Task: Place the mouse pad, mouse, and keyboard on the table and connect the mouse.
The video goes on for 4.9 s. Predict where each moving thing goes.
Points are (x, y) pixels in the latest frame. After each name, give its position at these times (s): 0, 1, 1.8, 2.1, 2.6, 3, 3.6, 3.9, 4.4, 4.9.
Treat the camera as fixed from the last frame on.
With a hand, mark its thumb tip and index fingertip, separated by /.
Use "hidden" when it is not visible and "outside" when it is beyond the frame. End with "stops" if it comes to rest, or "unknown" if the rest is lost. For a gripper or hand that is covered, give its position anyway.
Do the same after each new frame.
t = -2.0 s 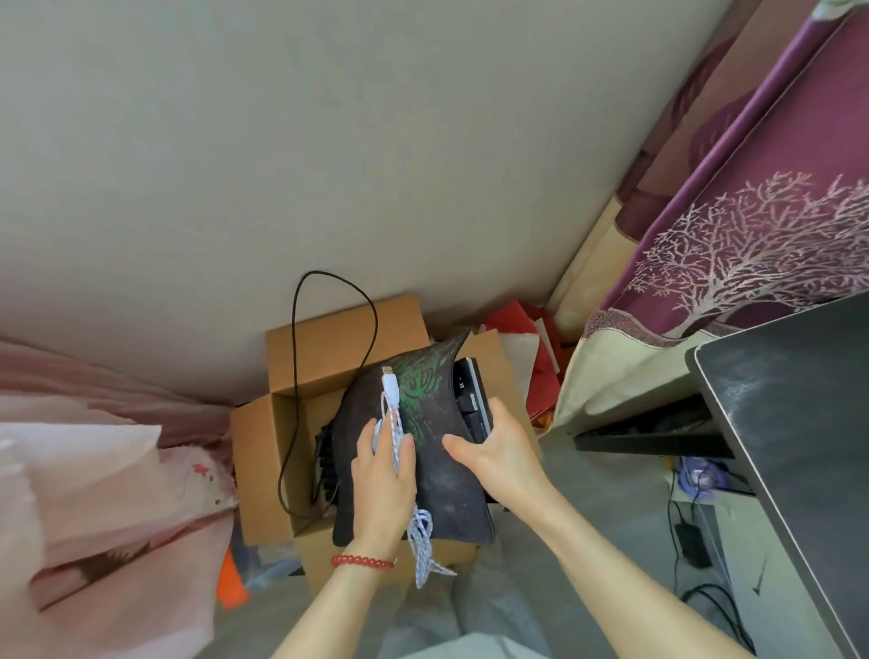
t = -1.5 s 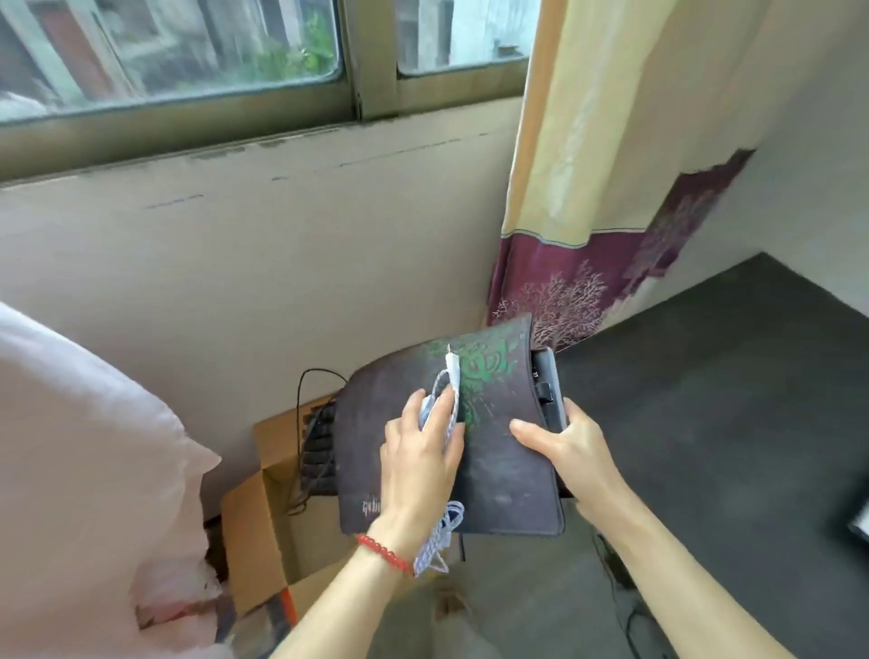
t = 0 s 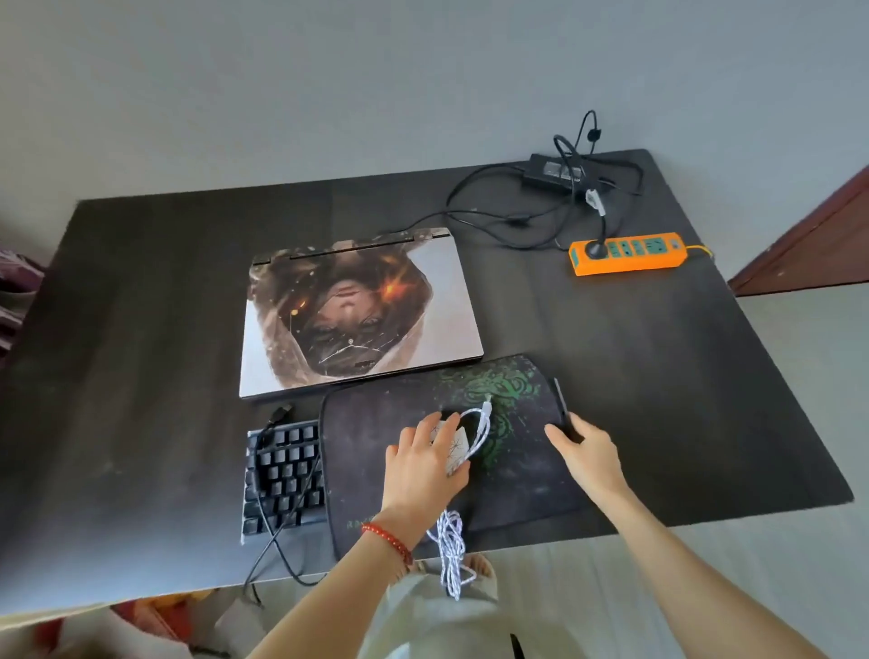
black mouse pad with green pattern: (475, 462) (492, 433) (585, 397) (702, 400) (709, 370) (662, 364) (641, 356) (640, 359) (652, 357) (652, 357)
white wired mouse: (454, 448) (432, 420) (468, 414) (481, 412) (481, 412) (481, 412) (481, 412) (481, 412) (481, 412) (496, 421)
black keyboard: (292, 476) (349, 469) stops
white braided mouse cable: (449, 546) (438, 523) (532, 490) (532, 490) (532, 490) (532, 490) (532, 490) (532, 490) (532, 490) (540, 520)
left hand: (462, 458)/(451, 410) (447, 429)/(436, 381) (486, 429)/(483, 373) (586, 363)/(563, 297) (607, 330)/(605, 339) (559, 331)/(548, 333) (544, 329)/(529, 310) (542, 332)/(527, 313) (532, 382)/(512, 359) (494, 445)/(486, 392)
right hand: (547, 426)/(552, 419) (578, 424)/(617, 429) (714, 368)/(718, 351) (762, 297)/(732, 283) (655, 296)/(645, 285) (684, 350)/(690, 319) (712, 358)/(728, 335) (721, 365)/(731, 344) (602, 389)/(594, 375) (564, 436)/(571, 424)

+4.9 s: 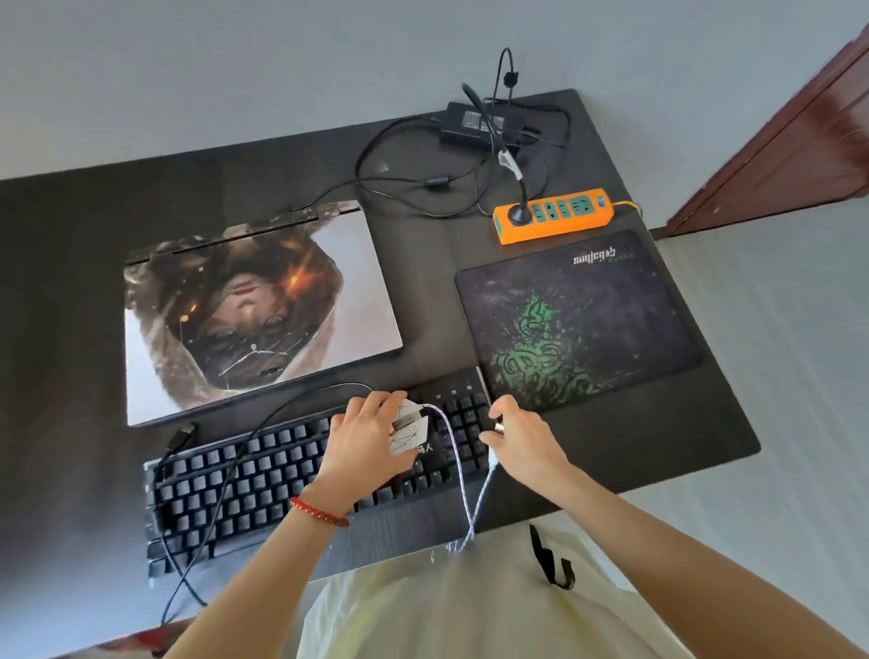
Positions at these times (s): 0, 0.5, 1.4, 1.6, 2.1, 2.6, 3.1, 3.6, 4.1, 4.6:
white wired mouse: (405, 429) (458, 243) (528, 301) (530, 259) (531, 200) (459, 253) (477, 288) (545, 335) (552, 330) (552, 330)
white braided mouse cable: (468, 510) (524, 259) (595, 332) (594, 321) (519, 293) (503, 296) (571, 279) (619, 287) (654, 276) (638, 273)
left hand: (414, 445)/(404, 388) (479, 206)/(481, 179) (535, 283)/(516, 277) (526, 237)/(536, 223) (525, 162)/(527, 159) (460, 211)/(446, 205) (492, 251)/(452, 242) (563, 299)/(514, 294) (497, 241)/(519, 259) (435, 285)/(443, 281)
right hand: (485, 427)/(493, 411) (763, 174)/(739, 180) (634, 230)/(636, 221) (575, 249)/(546, 270) (533, 336)/(515, 304) (557, 345)/(543, 312) (562, 329)/(566, 313) (671, 267)/(652, 277) (578, 297)/(555, 304) (456, 272)/(450, 270)

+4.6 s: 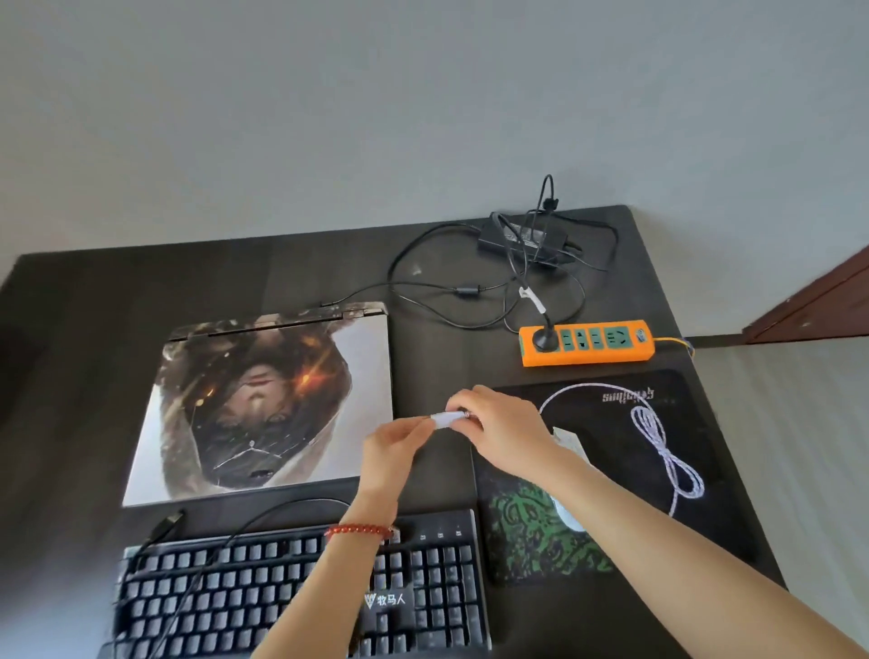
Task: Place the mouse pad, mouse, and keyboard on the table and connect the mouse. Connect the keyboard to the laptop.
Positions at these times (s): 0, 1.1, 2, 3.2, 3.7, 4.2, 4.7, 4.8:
white wired mouse: (570, 478) (570, 478) (570, 478) (570, 478) (570, 478) (572, 461) (581, 463) (580, 462)
white braided mouse cable: (663, 446) (635, 447) (628, 440) (586, 336) (583, 360) (624, 404) stops
left hand: (428, 421)/(438, 417) (370, 385)/(360, 362) (373, 388)/(364, 362) (482, 353)/(484, 365) (476, 328)/(466, 329) (483, 392)/(468, 364) (435, 489)/(425, 461) (412, 505)/(403, 477)
right hand: (451, 413)/(448, 406) (424, 383)/(412, 377) (440, 394)/(425, 361) (597, 327)/(599, 298) (581, 393)/(587, 373) (563, 487)/(560, 448) (556, 486)/(575, 446) (553, 497)/(564, 462)

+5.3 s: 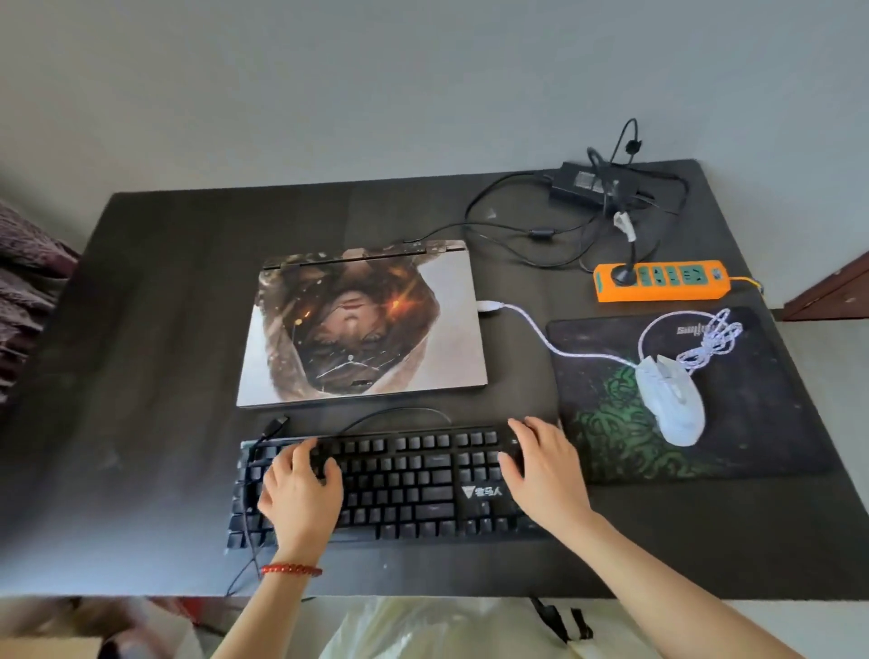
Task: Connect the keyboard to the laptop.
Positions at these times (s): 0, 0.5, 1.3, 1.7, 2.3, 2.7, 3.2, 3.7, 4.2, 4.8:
black keyboard: (394, 486) (405, 488) (376, 489) (376, 489) (378, 496) (346, 500) (365, 500) (357, 494) stops
black keyboard USB cable: (251, 510) (251, 510) (116, 474) (22, 322) (163, 353) (143, 342) (155, 338) (79, 251) outside (91, 111)
left hand: (327, 463)/(312, 442) (240, 473)/(220, 466) (145, 514)/(141, 546) (10, 328)/(2, 328) (167, 372)/(177, 365) (151, 357)/(162, 350) (162, 356)/(171, 348) (74, 238)/(81, 236) (11, 99)/(22, 95) (37, 171)/(47, 194)
right hand: (503, 452)/(514, 420) (419, 467)/(425, 434) (204, 419)/(200, 417) (222, 359)/(224, 338) (303, 465)/(336, 428) (267, 468)/(307, 433) (283, 461)/(320, 431) (191, 267)/(193, 263) (132, 186)/(162, 177) (244, 120)/(255, 129)

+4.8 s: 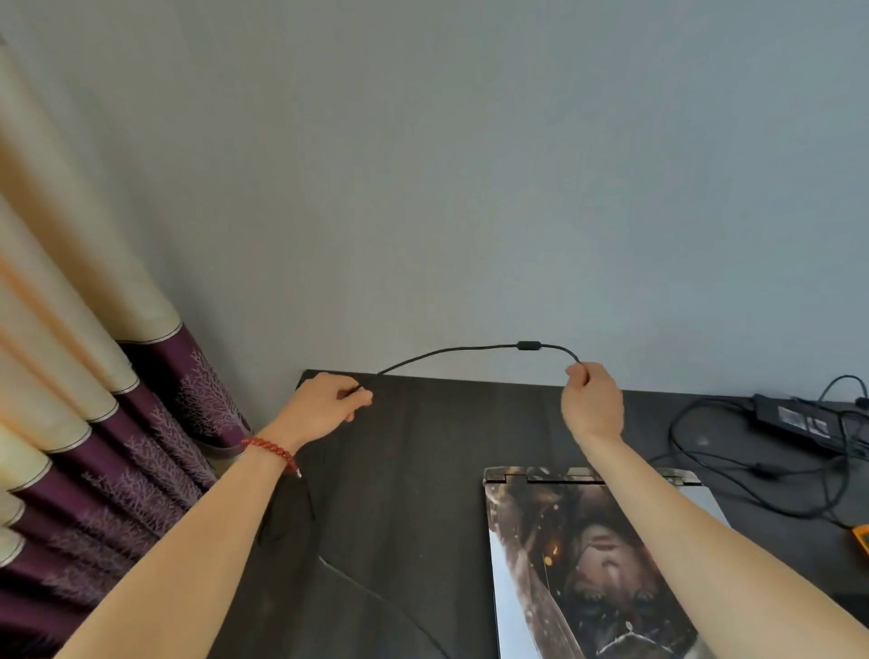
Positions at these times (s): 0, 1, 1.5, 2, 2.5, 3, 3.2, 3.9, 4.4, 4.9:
black keyboard USB cable: (455, 349) (379, 492) (350, 530) (325, 543) (321, 547) (322, 548) stops
left hand: (371, 389)/(369, 410) (438, 629)/(446, 582) (470, 564)/(478, 541) (453, 554)/(466, 538) (461, 573)/(464, 564) (462, 573)/(465, 566) (465, 576)/(466, 568) (476, 585)/(477, 569) stops
right hand: (584, 368)/(570, 368) (550, 557)/(535, 551) (482, 550)/(487, 531) (514, 544)/(515, 518) stops

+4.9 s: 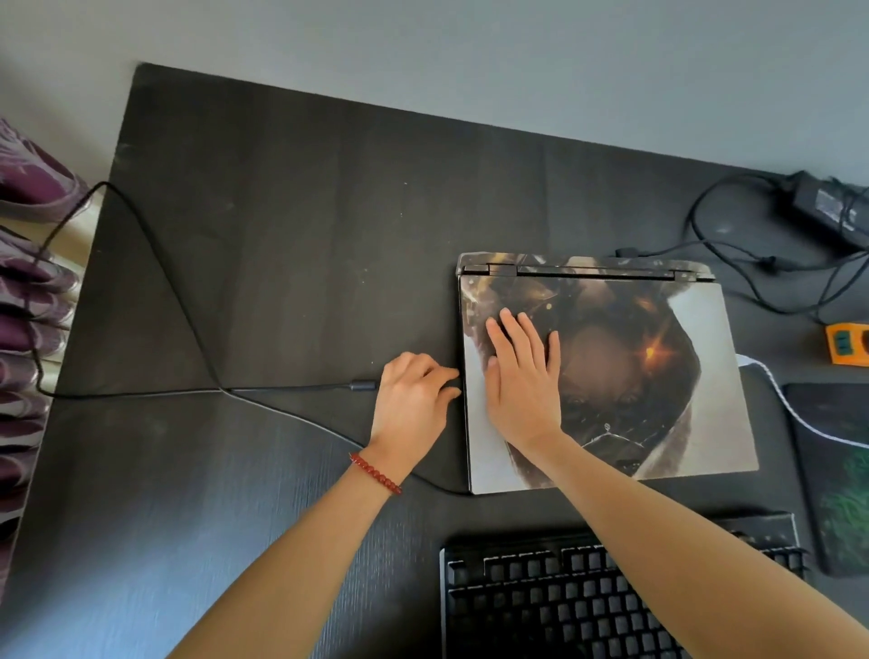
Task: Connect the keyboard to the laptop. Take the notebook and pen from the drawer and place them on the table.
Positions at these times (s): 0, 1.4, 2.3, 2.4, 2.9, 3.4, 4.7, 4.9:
black keyboard USB cable: (228, 390) (402, 449) hidden hidden hidden hidden hidden hidden
left hand: (446, 396)/(449, 379) (634, 491)/(620, 425) outside outside unknown
right hand: (493, 356)/(490, 323) (799, 521)/(804, 491) outside outside unknown

